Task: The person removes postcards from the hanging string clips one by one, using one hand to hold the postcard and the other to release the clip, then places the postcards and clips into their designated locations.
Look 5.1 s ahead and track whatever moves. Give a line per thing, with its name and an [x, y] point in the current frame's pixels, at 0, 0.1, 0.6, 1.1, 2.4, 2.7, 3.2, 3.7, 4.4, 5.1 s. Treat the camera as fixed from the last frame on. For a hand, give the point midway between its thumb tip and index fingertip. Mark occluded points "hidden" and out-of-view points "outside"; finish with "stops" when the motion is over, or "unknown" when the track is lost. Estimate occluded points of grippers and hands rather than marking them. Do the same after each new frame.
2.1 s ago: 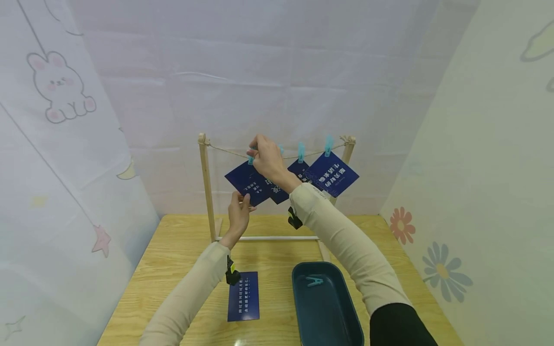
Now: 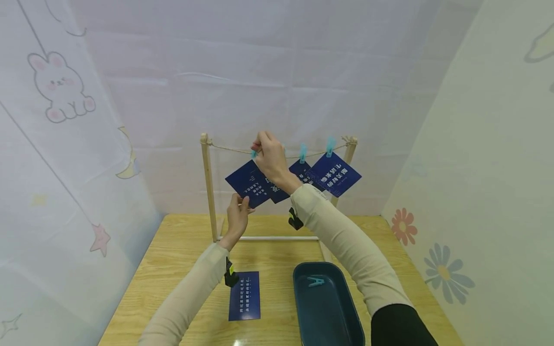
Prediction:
navy postcard with small white text: [250, 184] [250, 184] [249, 185] [250, 186] [249, 192] [247, 194] [246, 200] [243, 208] [244, 225] [245, 246]
turquoise plastic clip: [255, 154] [255, 153] [255, 153] [255, 156] [259, 161] [259, 164] [260, 173] [264, 183] [272, 202] [285, 220]
left hand: [253, 198] [252, 198] [252, 199] [252, 201] [250, 206] [248, 208] [247, 214] [243, 222] [242, 238] [241, 257]
right hand: [263, 146] [263, 146] [265, 148] [265, 151] [265, 163] [264, 166] [265, 173] [266, 184] [269, 203] [283, 225]

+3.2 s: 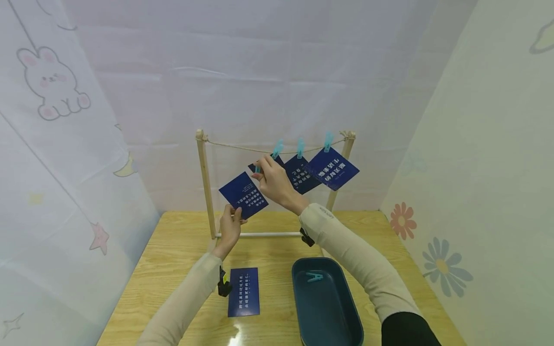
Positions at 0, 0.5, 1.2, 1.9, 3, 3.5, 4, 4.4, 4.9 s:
navy postcard with small white text: [243, 196] [240, 204] [242, 221] [243, 241] [246, 268] [244, 280] [243, 289] [244, 293] [245, 295]
turquoise plastic clip: [257, 169] [261, 177] [269, 195] [283, 213] [294, 237] [298, 253] [305, 268] [312, 278] [316, 286]
left hand: [245, 210] [241, 219] [241, 235] [239, 253] [239, 280] [236, 294] [236, 302] [236, 306] [236, 301]
right hand: [262, 170] [263, 180] [267, 200] [281, 221] [292, 245] [298, 259] [308, 268] [316, 278] [321, 286]

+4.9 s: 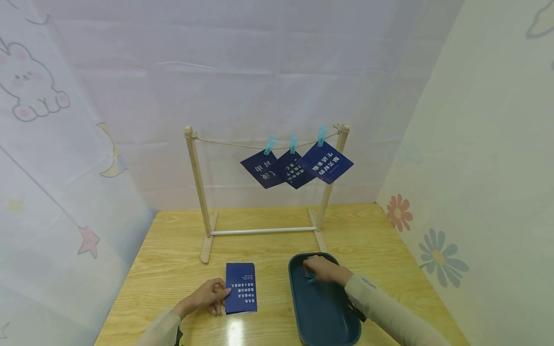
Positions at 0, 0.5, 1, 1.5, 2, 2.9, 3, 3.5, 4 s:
left hand: [233, 294] [232, 293] [231, 293] [232, 292] [231, 276] [244, 231] [246, 228] [253, 215] [260, 197]
right hand: [316, 276] [316, 280] [314, 282] [316, 283] [315, 274] [305, 224] [303, 219] [288, 186] [279, 145]

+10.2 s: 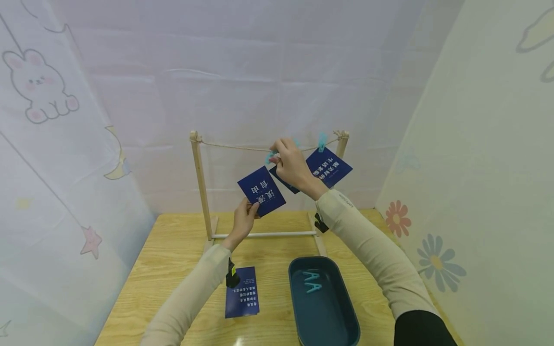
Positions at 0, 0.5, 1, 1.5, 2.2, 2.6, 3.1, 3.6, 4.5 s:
navy postcard with four large characters: [261, 191] [259, 196] [258, 206] [250, 219] [243, 233] [240, 241] [238, 255] [240, 261] [241, 277]
turquoise plastic clip: [270, 158] [273, 163] [277, 172] [282, 187] [282, 200] [284, 207] [288, 218] [292, 228] [302, 255]
left hand: [263, 202] [260, 207] [259, 216] [251, 230] [241, 247] [239, 254] [236, 266] [235, 274] [233, 290]
right hand: [280, 154] [277, 160] [276, 174] [279, 190] [279, 204] [281, 212] [285, 225] [290, 236] [303, 255]

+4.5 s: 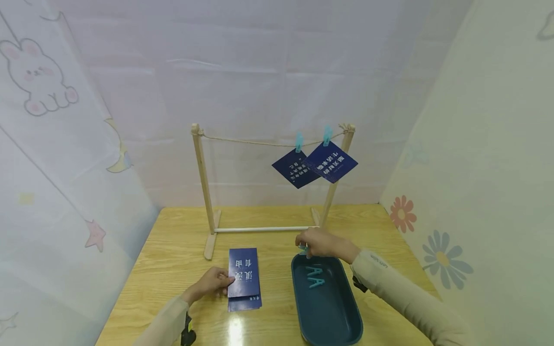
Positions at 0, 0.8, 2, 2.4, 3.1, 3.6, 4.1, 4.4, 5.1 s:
navy postcard with four large characters: [244, 272] [245, 282] stops
turquoise plastic clip: [305, 251] [314, 277] [317, 294] stops
left hand: [236, 285] [236, 295] [236, 295] [236, 296] [236, 294] [235, 294] [235, 293] [238, 285] [250, 268]
right hand: [306, 251] [319, 277] [328, 298] [326, 298] [327, 298] [327, 293] [323, 290] [320, 283] [314, 259]

